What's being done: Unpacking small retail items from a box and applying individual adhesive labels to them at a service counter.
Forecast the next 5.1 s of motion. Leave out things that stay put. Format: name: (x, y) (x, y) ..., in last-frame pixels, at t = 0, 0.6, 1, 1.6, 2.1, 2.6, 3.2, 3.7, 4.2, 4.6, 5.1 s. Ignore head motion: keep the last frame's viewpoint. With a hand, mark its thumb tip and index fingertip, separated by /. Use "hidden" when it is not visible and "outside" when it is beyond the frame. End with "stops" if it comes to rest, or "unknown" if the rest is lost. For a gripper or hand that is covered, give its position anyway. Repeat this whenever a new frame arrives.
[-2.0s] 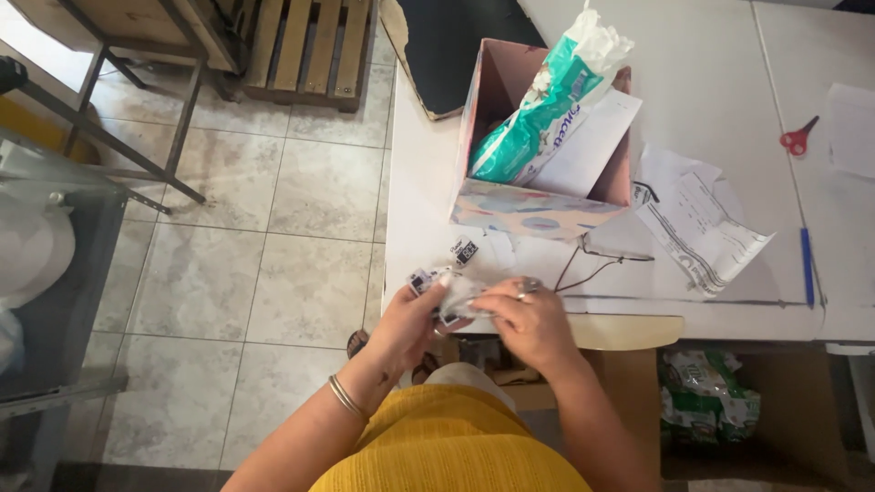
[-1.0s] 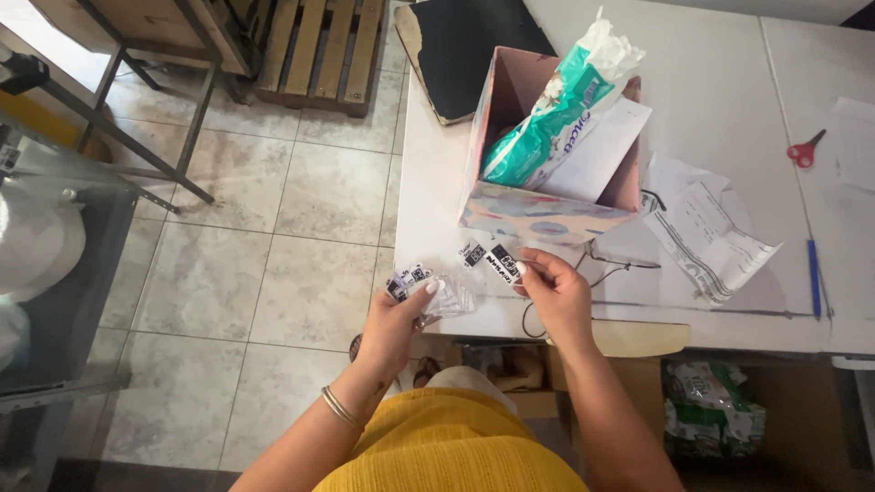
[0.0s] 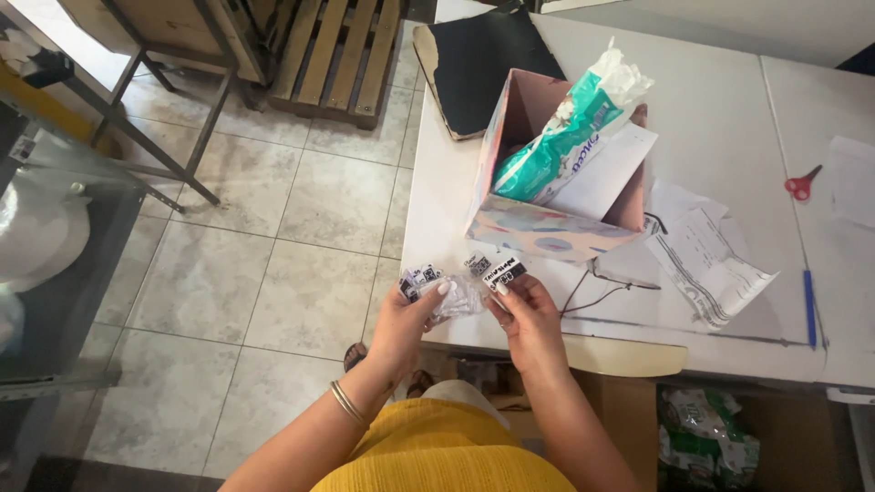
bunch of black-and-white price labels: (437, 290) (444, 275) (474, 261) (480, 261) (467, 256) (467, 256) (476, 262) stops
black-and-white handwritten price label: (503, 273) (511, 273) (523, 279) (528, 276) (508, 274) (483, 331) (536, 285) hidden hidden hidden hidden
left hand: (456, 282)/(445, 284) (453, 273)/(439, 261) (475, 268)/(450, 237) (470, 262)/(442, 229) (491, 283)/(493, 273) (466, 331)/(472, 319) (472, 283)/(477, 257) (461, 261)/(463, 252) (460, 259)/(459, 253) stops
right hand: (502, 288)/(512, 280) (501, 290)/(517, 281) (514, 293)/(528, 285) (519, 292)/(535, 283) (496, 292)/(508, 282) (488, 332)/(488, 316) (539, 278)/(542, 268) (511, 275)/(512, 262) (512, 275)/(514, 277) (518, 284)/(529, 273) (506, 261)/(505, 247)

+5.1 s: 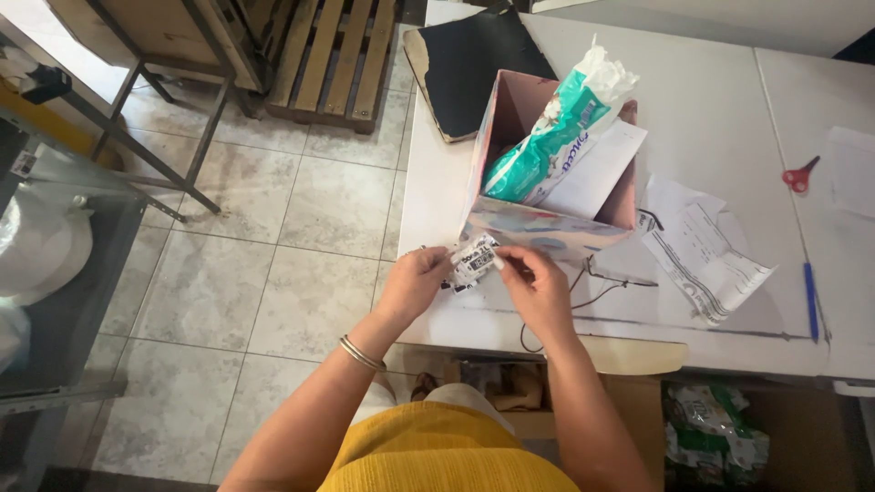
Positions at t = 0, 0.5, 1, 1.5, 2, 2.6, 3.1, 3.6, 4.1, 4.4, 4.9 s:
price label marked 1700: (477, 260) (478, 263) (483, 261) (491, 258) (490, 258) (489, 265) (516, 260) (505, 268) (437, 297) (341, 327) outside
left hand: (451, 261)/(450, 257) (458, 252)/(456, 257) (460, 264)/(455, 255) (449, 265)/(449, 254) (446, 264)/(446, 254) (452, 271)/(449, 257) (451, 272)/(446, 257) (472, 263)/(467, 246) (412, 291)/(424, 289) (331, 336)/(327, 335) outside
right hand: (500, 264)/(499, 250) (493, 271)/(497, 265) (486, 286)/(482, 277) (511, 264)/(509, 263) (511, 264)/(511, 265) (498, 267)/(498, 271) (534, 267)/(524, 267) (522, 273)/(509, 273) (449, 285)/(437, 278) (353, 314)/(347, 309) (134, 484)/(113, 485)

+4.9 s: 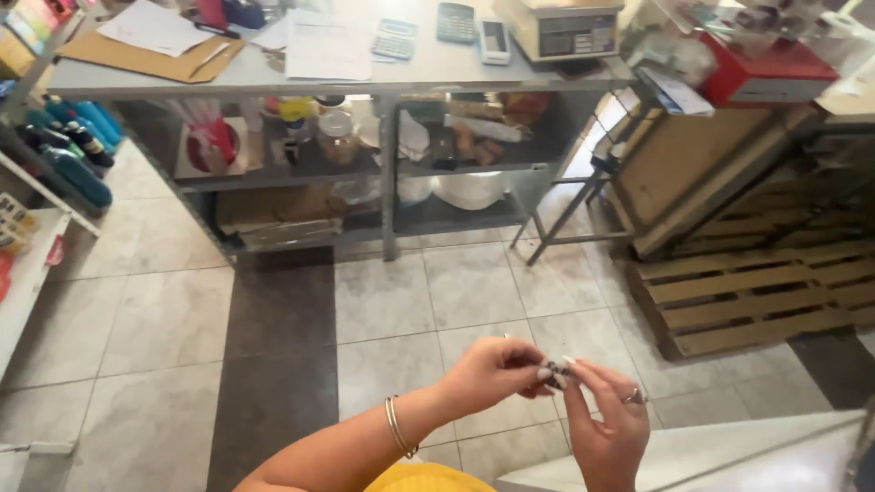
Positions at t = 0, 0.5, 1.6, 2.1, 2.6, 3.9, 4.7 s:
price label marked 1700: (555, 373) (463, 330) (474, 323) (499, 348) (500, 349) (494, 368) (489, 345)
left hand: (546, 371)/(549, 376) (458, 335)/(460, 335) (456, 313)/(458, 304) (487, 353)/(494, 349) (499, 362)/(503, 357) (489, 371)/(495, 364) (486, 357)/(495, 351)
right hand: (565, 377)/(570, 368) (472, 337)/(467, 327) (504, 331)/(510, 314) (521, 348)/(537, 337) (517, 365)/(511, 353) (504, 375)/(511, 361) (510, 354)/(510, 344)

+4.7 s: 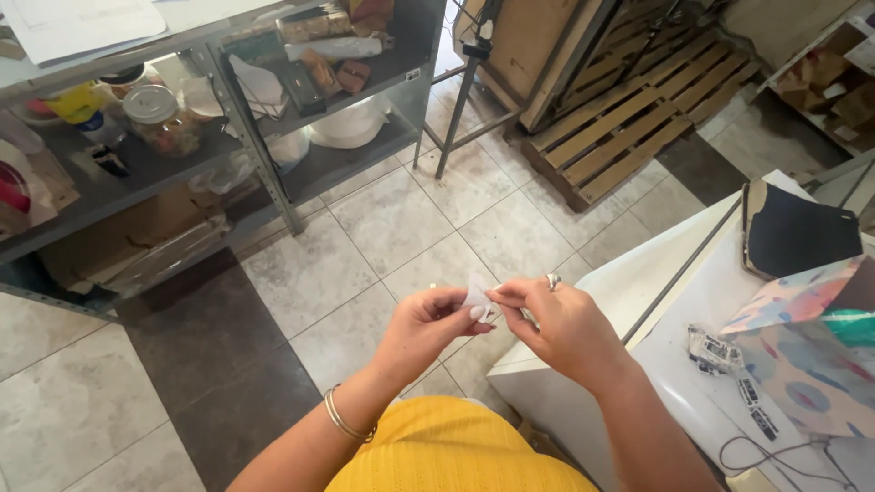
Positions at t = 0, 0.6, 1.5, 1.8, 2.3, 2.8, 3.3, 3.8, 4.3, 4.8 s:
price label marked 1700: (479, 301) (478, 305) (479, 306) (474, 302) (472, 301) (474, 313) (481, 310) (500, 300) (533, 307) (570, 313)
left hand: (477, 311)/(480, 299) (472, 313)/(475, 304) (476, 318)/(480, 309) (466, 318)/(474, 304) (468, 329)/(473, 313) (469, 325)/(475, 314) (466, 316)/(477, 309) (496, 324)/(488, 275) (517, 292)/(519, 289) (562, 314)/(564, 309)
right hand: (508, 304)/(505, 295) (502, 302)/(501, 300) (486, 305)/(487, 292) (490, 304)/(490, 299) (487, 306)/(494, 309) (490, 305)/(494, 312) (494, 299)/(504, 288) (520, 289)/(524, 267) (551, 295)/(547, 285) (584, 289)/(585, 280)

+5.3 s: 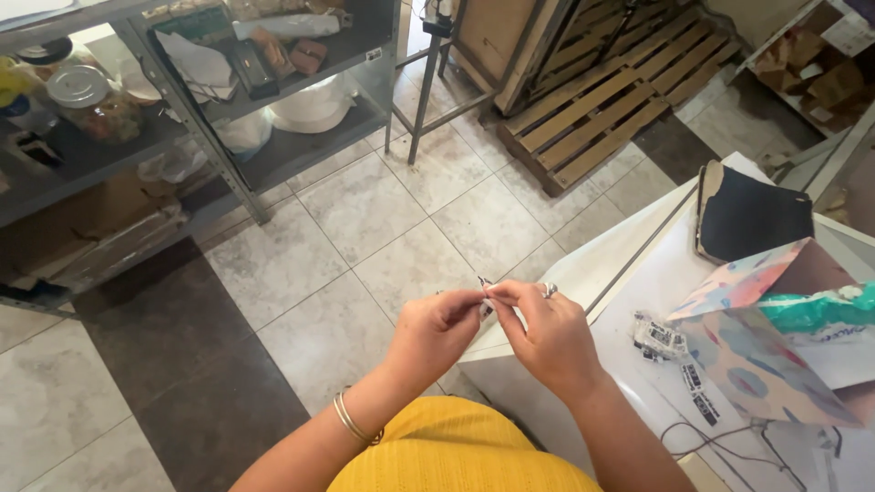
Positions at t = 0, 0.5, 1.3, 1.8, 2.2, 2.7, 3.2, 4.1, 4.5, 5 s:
price label marked 1700: (485, 295) (479, 315) (484, 317) (485, 317) (485, 313) (501, 319) (491, 311) (495, 312) (498, 309) (504, 327)
left hand: (478, 311)/(485, 298) (471, 319)/(477, 311) (471, 320)/(481, 310) (473, 319)/(481, 306) (478, 318)/(484, 307) (479, 333)/(486, 320) (481, 324)/(485, 308) (482, 317)/(485, 304) (485, 318)/(488, 305) (483, 327)/(495, 315)
right hand: (494, 301)/(497, 294) (486, 306)/(493, 315) (495, 313)/(507, 309) (498, 319)/(512, 307) (496, 315)/(504, 312) (536, 279)/(541, 281) (499, 317)/(505, 313) (516, 304)/(520, 309) (503, 315)/(525, 311) (521, 311)/(532, 324)

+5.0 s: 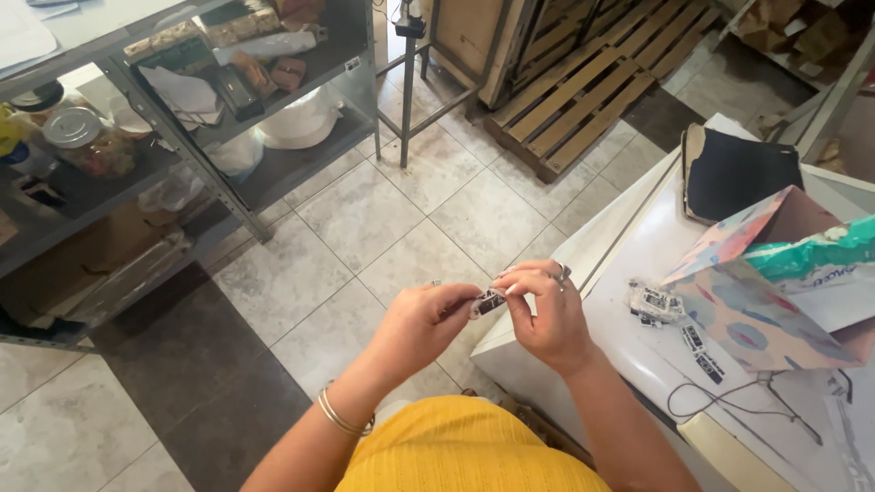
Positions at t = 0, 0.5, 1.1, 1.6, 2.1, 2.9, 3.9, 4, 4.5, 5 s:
price label marked 1700: (488, 302) (492, 308) (469, 271) (474, 276) (474, 281) (589, 278) hidden hidden hidden hidden
left hand: (469, 305)/(480, 292) (450, 291)/(471, 291) (466, 269)/(468, 272) (462, 265)/(467, 269) (456, 265)/(460, 268) (584, 275)/(590, 282) (787, 280)/(796, 276) (777, 280)/(784, 279) (775, 274)/(772, 278) (813, 265)/(811, 270)
right hand: (502, 284)/(513, 295) (506, 301)/(516, 293) (479, 286)/(486, 303) (483, 291)/(503, 302) (501, 293)/(527, 293) (620, 322)/(624, 320) (864, 261)/(837, 249) (854, 265)/(827, 254) (826, 246)/(824, 268) (825, 278)/(815, 280)

